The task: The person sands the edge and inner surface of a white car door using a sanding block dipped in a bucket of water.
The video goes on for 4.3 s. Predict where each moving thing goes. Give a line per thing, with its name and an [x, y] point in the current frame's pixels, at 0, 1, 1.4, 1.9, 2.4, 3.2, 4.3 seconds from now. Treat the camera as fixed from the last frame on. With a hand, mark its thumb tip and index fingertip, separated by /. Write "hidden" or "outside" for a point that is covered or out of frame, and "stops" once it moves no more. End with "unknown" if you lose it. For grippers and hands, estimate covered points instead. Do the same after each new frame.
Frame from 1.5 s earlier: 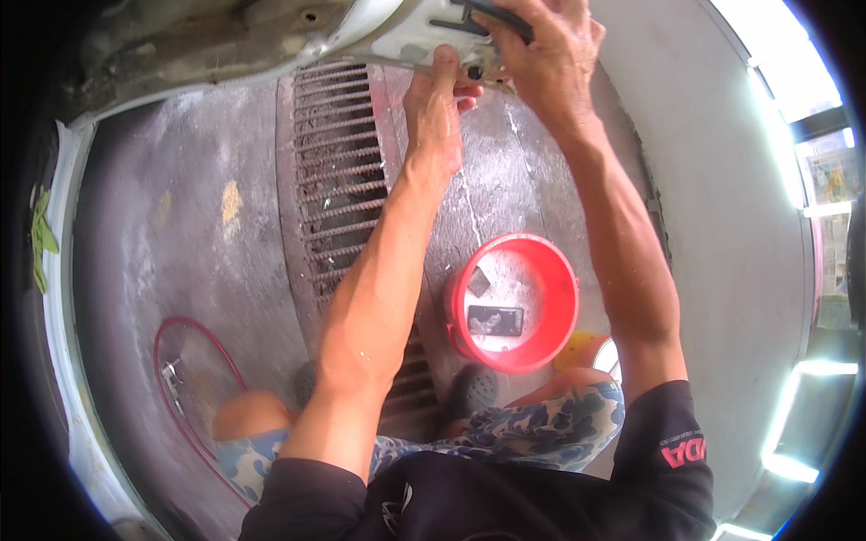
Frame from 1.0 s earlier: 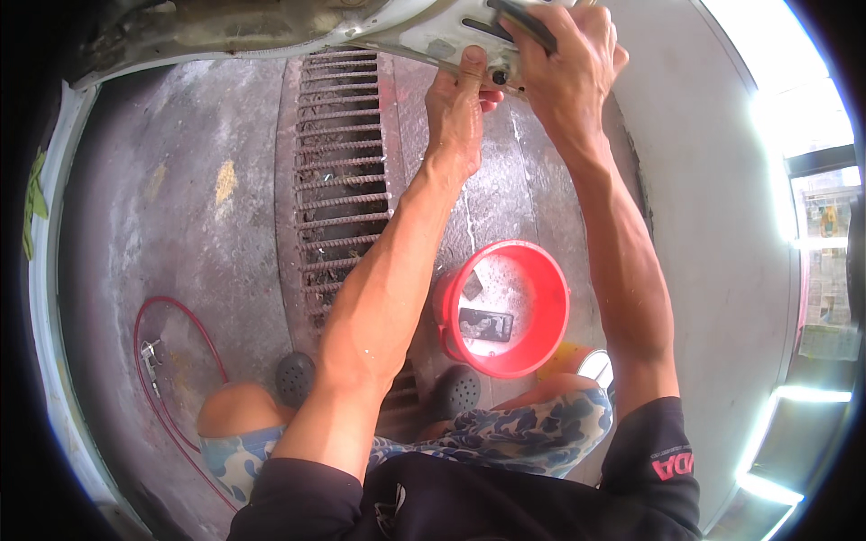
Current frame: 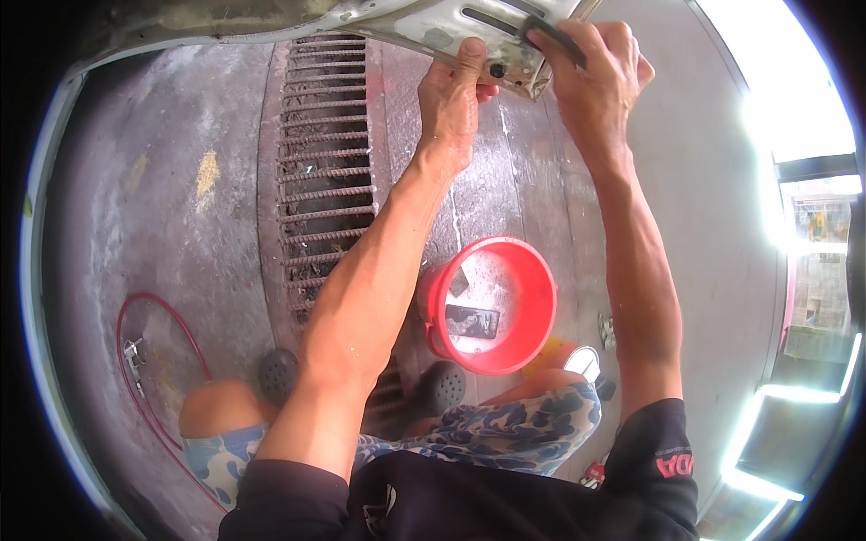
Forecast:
dark sanding block wrapped in sandpaper: [558, 39] [557, 37] [533, 22] [604, 89] [401, 100] [418, 64] [365, 58]
left hand: [474, 39]/[486, 54] [476, 39]/[485, 54] [473, 38]/[484, 53] [485, 62]/[485, 90] [408, 90]/[413, 87] [439, 50]/[436, 55] [359, 45]/[364, 44]
right hand: [541, 39]/[553, 29] [541, 31]/[553, 23] [518, 22]/[529, 11] [581, 84]/[599, 86] [569, 37]/[580, 45] [559, 15]/[525, 24] [545, 28]/[522, 36]

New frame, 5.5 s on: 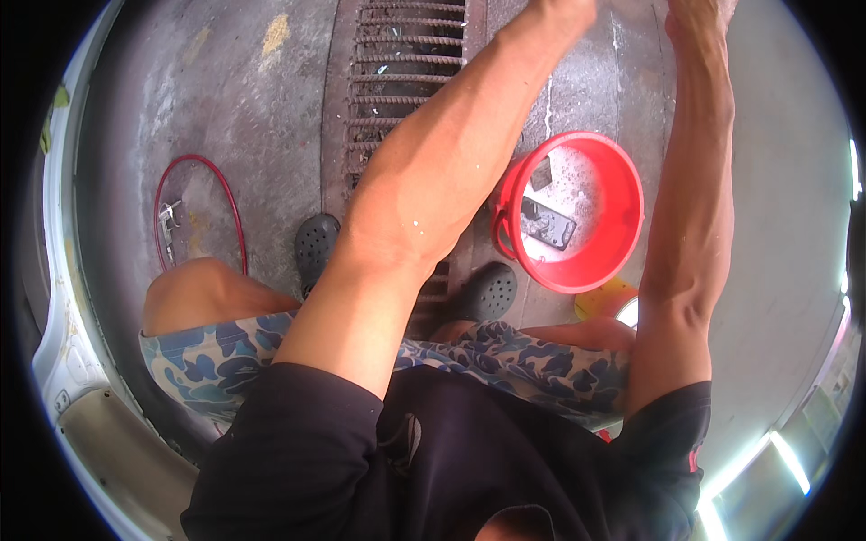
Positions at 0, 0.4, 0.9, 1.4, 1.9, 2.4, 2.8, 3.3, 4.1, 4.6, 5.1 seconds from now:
dark sanding block wrapped in sandpaper: hidden outside outside outside outside outside outside outside outside [591, 90] [604, 172]
left hand: outside outside outside outside outside outside outside outside outside [581, 186]/[578, 187] [577, 190]/[577, 187]

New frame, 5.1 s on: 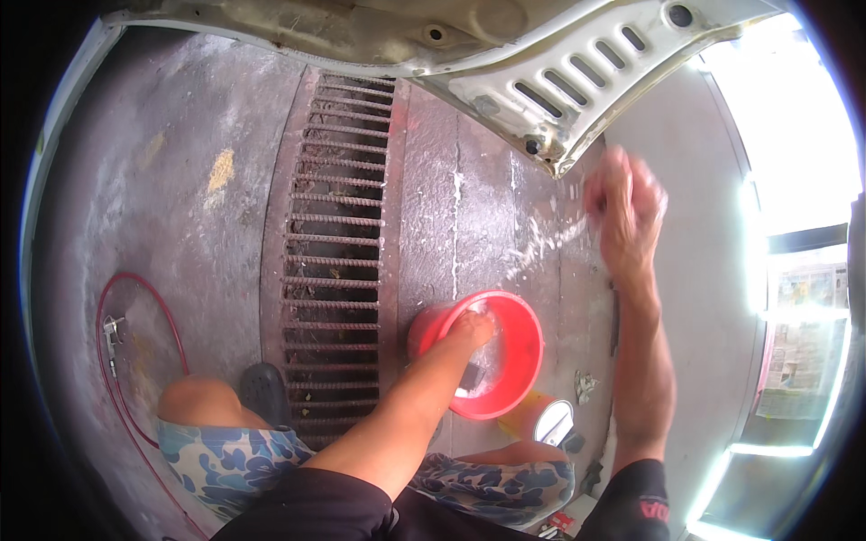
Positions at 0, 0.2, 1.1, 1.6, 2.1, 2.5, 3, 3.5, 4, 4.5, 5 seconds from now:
dark sanding block wrapped in sandpaper: [506, 311] [510, 326] [523, 232] [588, 210] [609, 140] [600, 148] [640, 107] [566, 127] [547, 121] [510, 123] [504, 158]
left hand: [484, 327]/[484, 323] [503, 333]/[503, 330] [521, 243]/[523, 228] [546, 245]/[556, 211] [526, 122]/[532, 125] [528, 121]/[534, 123] [527, 125]/[532, 128] [528, 127]/[536, 131] [527, 132]/[541, 130] [520, 144]/[539, 134] [482, 138]/[523, 146]
right hand: [595, 163]/[592, 195] [537, 152]/[532, 105] [547, 176]/[539, 117] [581, 209]/[568, 201] [589, 121]/[599, 137] [577, 129]/[599, 135] [617, 93]/[632, 110] [550, 129]/[573, 131] [542, 129]/[557, 124] [509, 135]/[520, 99] [519, 164]/[516, 146]

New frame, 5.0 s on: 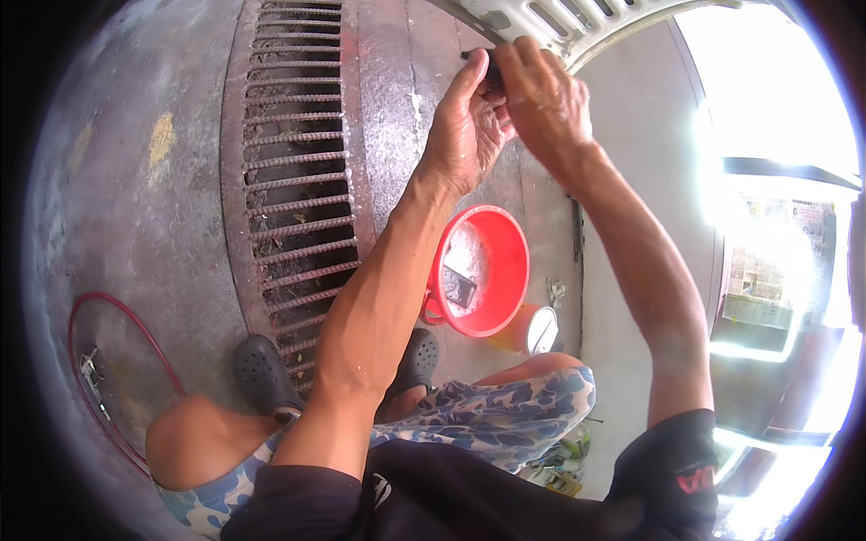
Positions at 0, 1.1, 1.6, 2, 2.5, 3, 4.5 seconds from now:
dark sanding block wrapped in sandpaper: [490, 70] [496, 57] [489, 49] [492, 51] [494, 47] [473, 70] [496, 52]
left hand: [473, 51]/[508, 59] [515, 37]/[497, 30] [509, 48]/[487, 44] [512, 43]/[489, 35] [509, 47]/[487, 39] [490, 62]/[471, 61] [506, 38]/[485, 37]
right hand: [503, 77]/[500, 59] [604, 33]/[558, 23] [606, 32]/[556, 17] [604, 26]/[556, 23] [600, 29]/[552, 24] [606, 32]/[558, 22] [605, 30]/[557, 15]

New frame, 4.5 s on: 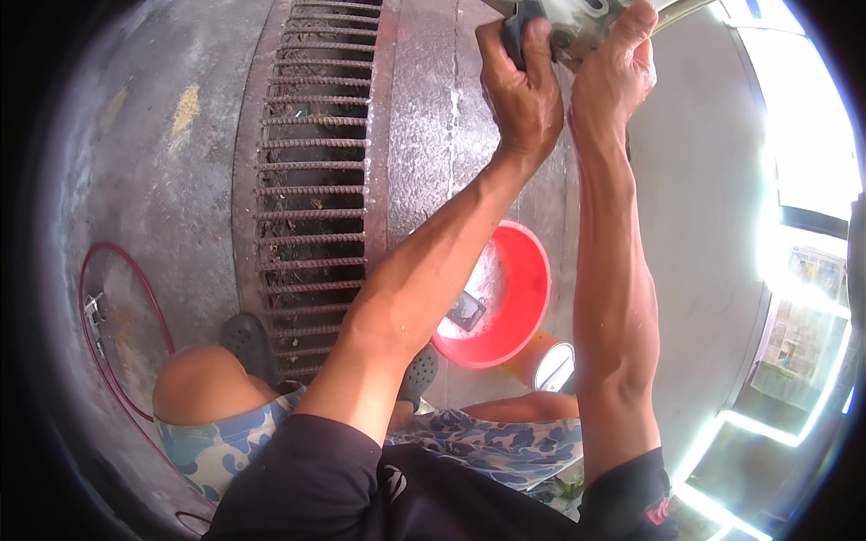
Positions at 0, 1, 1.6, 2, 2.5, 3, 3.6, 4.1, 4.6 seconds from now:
dark sanding block wrapped in sandpaper: [522, 34] [429, 24] [444, 16] [508, 34] [497, 30] [440, 7] [512, 55] [462, 17] hidden
left hand: [532, 15]/[512, 17] [459, 22]/[442, 28] outside/[485, 2] [531, 11]/[511, 25] outside/[510, 28] outside/[486, 0] [533, 34]/[536, 70] outside/[506, 51] outside/[445, 1]
right hand: [656, 8]/outside outside/[593, 1] [629, 19]/[587, 26] [640, 14]/[589, 6] [645, 7]/[591, 5] [632, 16]/[595, 17] [636, 15]/[596, 12] [628, 19]/[584, 15] [630, 14]/[588, 22]

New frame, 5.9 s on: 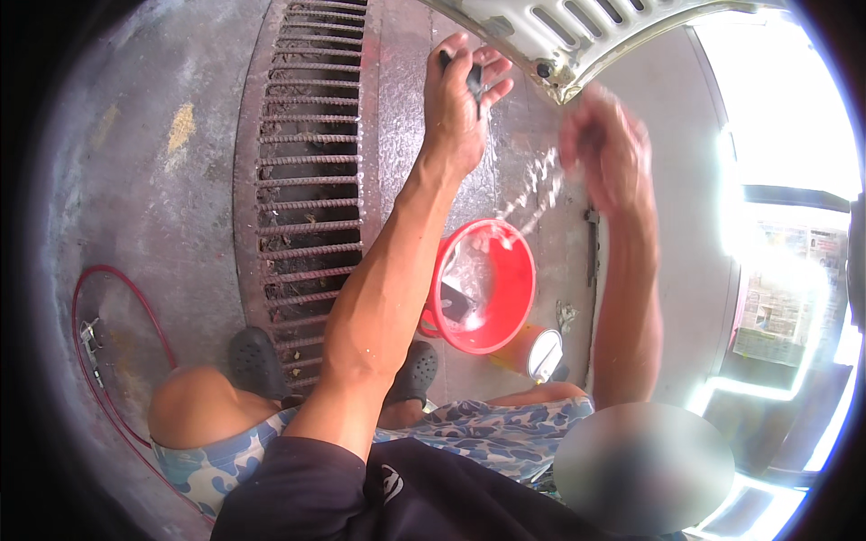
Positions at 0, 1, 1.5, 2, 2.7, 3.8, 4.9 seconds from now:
dark sanding block wrapped in sandpaper: [464, 76] [392, 93] [412, 74] [508, 107] [602, 61] [609, 71] [641, 54]
left hand: [468, 45]/[473, 42] [392, 69]/[394, 68] [417, 56]/[420, 61] [515, 111]/[502, 94] [532, 44]/[526, 40] [529, 48]/[523, 45] [521, 50]/[515, 47]
right hand: [598, 88]/[578, 123] [464, 86]/[451, 31] [538, 117]/[518, 68] [531, 133]/[538, 114] [587, 44]/[600, 53] [607, 50]/[601, 60] [641, 32]/[633, 44]

